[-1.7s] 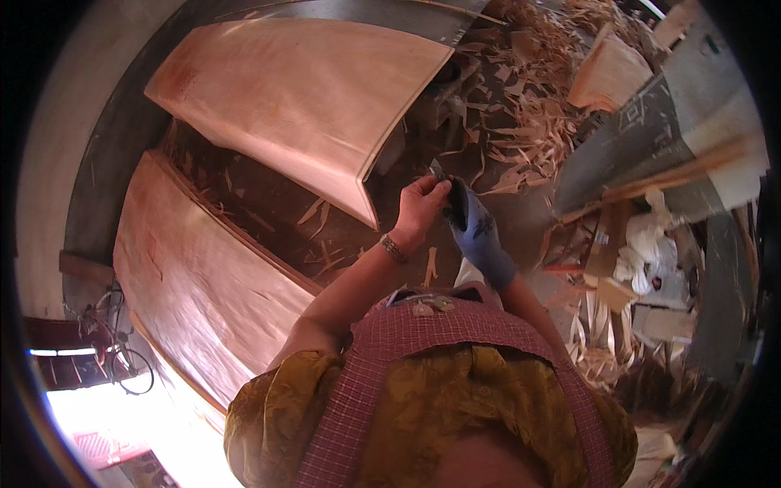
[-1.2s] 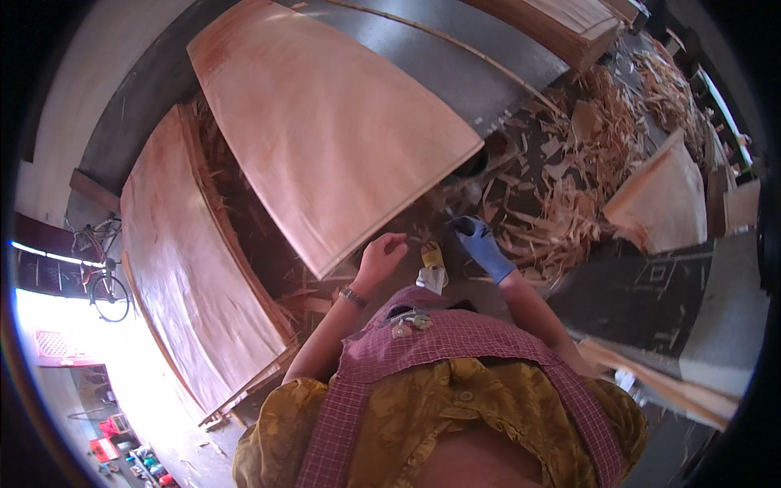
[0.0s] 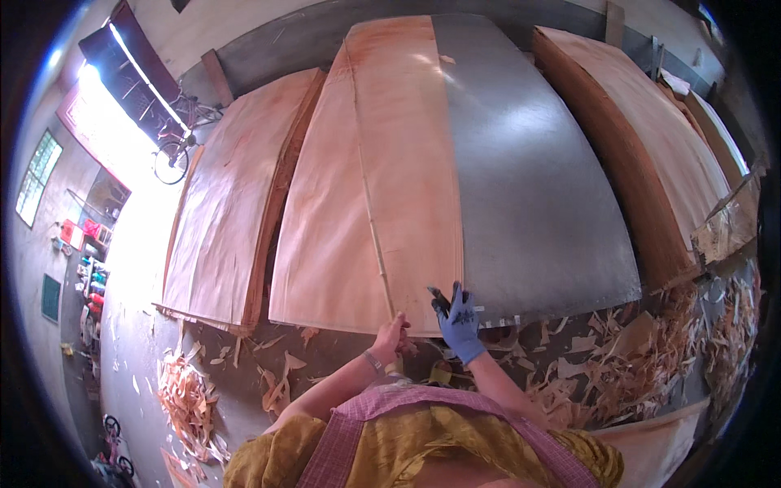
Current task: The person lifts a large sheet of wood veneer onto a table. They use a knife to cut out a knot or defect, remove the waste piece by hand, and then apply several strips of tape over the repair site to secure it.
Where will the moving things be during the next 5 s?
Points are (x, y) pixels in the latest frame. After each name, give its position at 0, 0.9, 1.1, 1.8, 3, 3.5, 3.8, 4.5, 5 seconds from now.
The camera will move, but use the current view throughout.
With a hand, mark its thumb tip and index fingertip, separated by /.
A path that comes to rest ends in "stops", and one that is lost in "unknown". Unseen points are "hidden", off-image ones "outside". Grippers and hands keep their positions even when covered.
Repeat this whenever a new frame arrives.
small utility knife: (437, 296) (291, 243) (258, 243) (319, 276) (614, 266) (627, 284) (634, 294) (624, 309) (618, 338)
large veneer sheet: (378, 183) (373, 192) (338, 200) (322, 187) (461, 151) (470, 162) (536, 162) (549, 161) (549, 161)
left hand: (405, 317)/(410, 328) (319, 333)/(314, 324) (310, 328)/(308, 322) (278, 320)/(291, 323) (393, 281)/(397, 288) (453, 284)/(460, 291) (437, 285)/(441, 291) (439, 297)/(443, 300) (488, 235)/(482, 234)
right hand: (437, 306)/(458, 284) (285, 256)/(299, 238) (252, 251)/(263, 233) (307, 288)/(311, 292) (608, 262)/(610, 254) (602, 291)/(602, 293) (632, 296)/(631, 304) (622, 311)/(621, 310) (615, 343)/(619, 340)

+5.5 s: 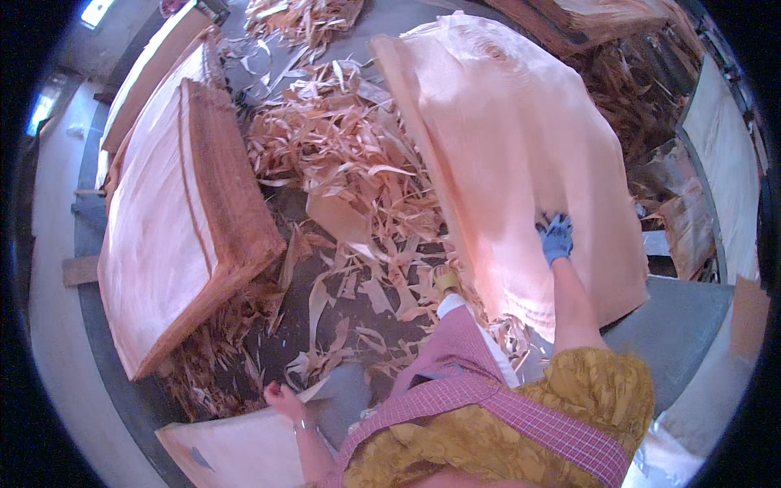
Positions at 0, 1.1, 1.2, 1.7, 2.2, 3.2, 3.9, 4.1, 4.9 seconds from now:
small utility knife: (544, 222) (373, 233) (291, 219) (123, 319) (144, 403) (173, 466) (186, 435) (191, 450) (235, 460)
small veneer sheet with a knot: (531, 171) (249, 214) (213, 259) (174, 409) (168, 436) (208, 479) (227, 461) (226, 460) (234, 457)
left hand: (282, 387)/(272, 383) (163, 278)/(166, 276) (158, 338)/(159, 335) (196, 469)/(197, 466) outside (237, 472)/(239, 471) (230, 445)/(230, 440) (228, 443)/(229, 439) (229, 462)/(235, 468)
right hand: (540, 225)/(559, 212) (370, 252)/(369, 241) (294, 236)/(292, 226) (126, 319)/(125, 320) (144, 402)/(142, 399) (169, 466)/(171, 470) (184, 434)/(190, 443) (190, 446)/(195, 454) (227, 455)/(230, 457)

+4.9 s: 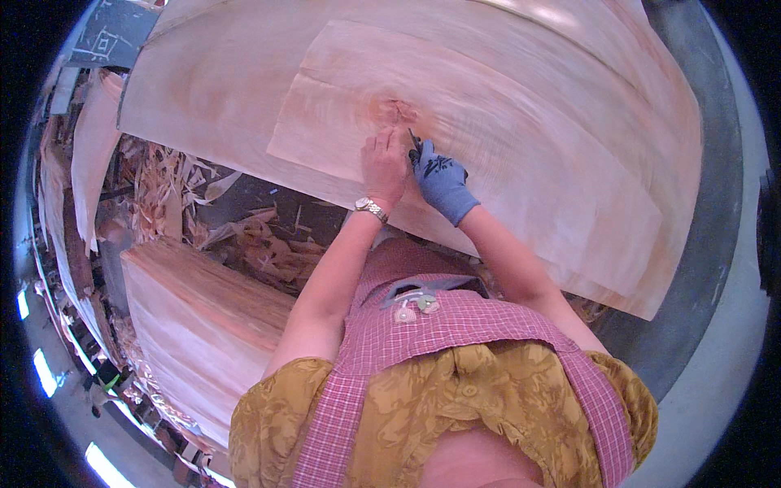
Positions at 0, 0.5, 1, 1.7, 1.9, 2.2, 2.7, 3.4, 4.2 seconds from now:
small utility knife: (415, 143) (432, 198) (585, 208) (426, 114) (480, 102) (553, 177) (549, 238) (582, 235) (611, 193)
small veneer sheet with a knot: (470, 140) (470, 140) (470, 140) (470, 140) (470, 140) (470, 140) (470, 140) (509, 166) (455, 91)
left hand: (402, 145)/(399, 129) (409, 151)/(386, 125) (408, 150)/(380, 124) (422, 139)/(419, 105) (412, 149)/(424, 115) (403, 138)/(412, 112) (524, 183)/(535, 155) (524, 182)/(528, 148) (519, 165)/(524, 147)
right hand: (420, 160)/(427, 152) (443, 211)/(444, 200) (587, 215)/(583, 207) (429, 113)/(427, 112) (488, 103)/(486, 98) (557, 182)/(560, 174) (550, 243)/(555, 238) (579, 235)/(591, 222) (607, 188)/(610, 182)

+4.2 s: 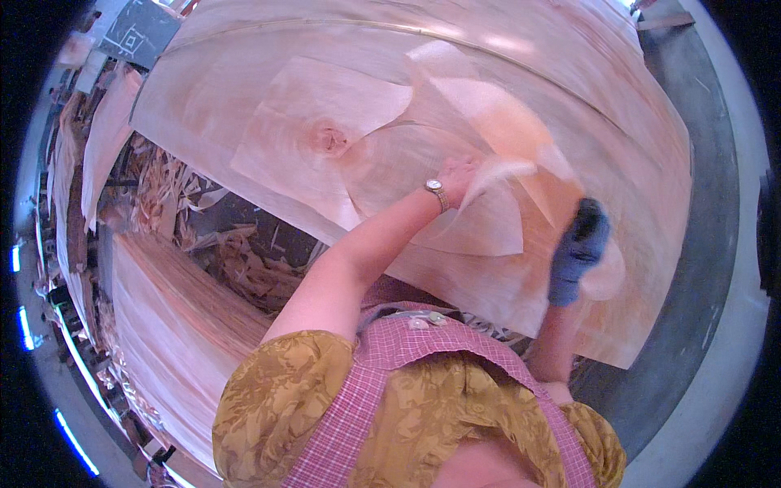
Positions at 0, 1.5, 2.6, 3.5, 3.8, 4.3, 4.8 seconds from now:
small utility knife: (586, 217) (575, 104) (415, 77) (428, 90) (428, 92) (398, 98) (403, 111)
small veneer sheet with a knot: (390, 104) (318, 81) (324, 77) (325, 85) (326, 87) (323, 84) (323, 74)
left hand: (482, 193)/(490, 173) outside (372, 77)/(365, 81) (383, 106)/(381, 95) (409, 131)/(408, 107) (417, 138)/(415, 118) (422, 142)/(418, 121)
right hand: (580, 211)/(585, 203) (575, 110)/(581, 105) (413, 82)/(420, 81) (425, 102)/(436, 99) (428, 104)/(436, 99) (410, 99)/(404, 96) (414, 107)/(404, 104)

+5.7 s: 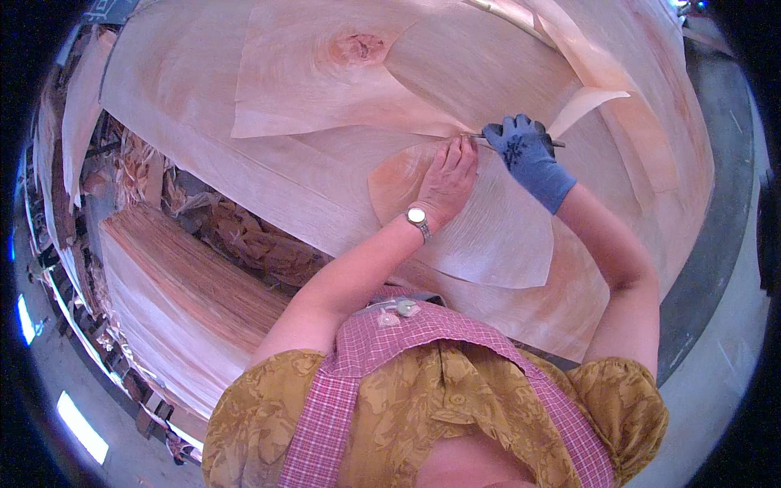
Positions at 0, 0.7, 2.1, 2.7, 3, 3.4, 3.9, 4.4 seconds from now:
small utility knife: (491, 142) (495, 151) (485, 281) (271, 217) (220, 145) (149, 101) hidden hidden
left hand: (472, 172)/(473, 145) (468, 171)/(470, 142) (426, 155)/(424, 146) (71, 70)/(80, 66) unknown
right hand: (502, 142)/(498, 134) (503, 164)/(500, 152) (484, 272)/(481, 256) (266, 191)/(263, 202) (209, 123)/(215, 144) (143, 98)/(151, 113) unknown

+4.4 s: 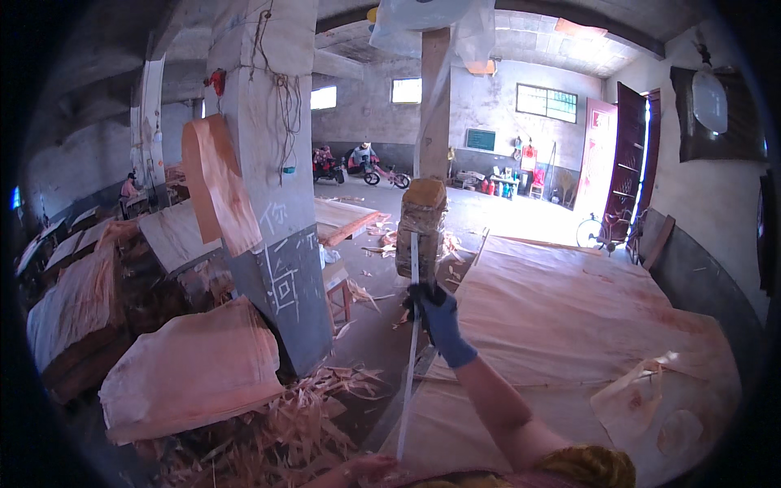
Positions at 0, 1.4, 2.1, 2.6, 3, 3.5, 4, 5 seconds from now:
small utility knife: (427, 295) (637, 482) (643, 483) (665, 432) (662, 428) (673, 422) (692, 449) (685, 444)
white tape strip: (411, 348) (626, 473) (641, 469) (661, 456) (658, 460) (668, 463) (683, 458) hidden
left hand: (397, 446)/(399, 446) (628, 459)/(619, 462) (641, 460)/(647, 449) (654, 440)/(658, 428) (652, 437)/(655, 428) (665, 430)/(668, 421) (674, 436)/(677, 424) (699, 415)/(693, 418)
right hand: (417, 290)/(413, 291) (630, 483)/(624, 483) (639, 484)/(635, 484) (662, 437)/(659, 441) (659, 432)/(657, 437) (672, 422)/(670, 428) (689, 452)/(686, 455) (685, 447)/(686, 441)

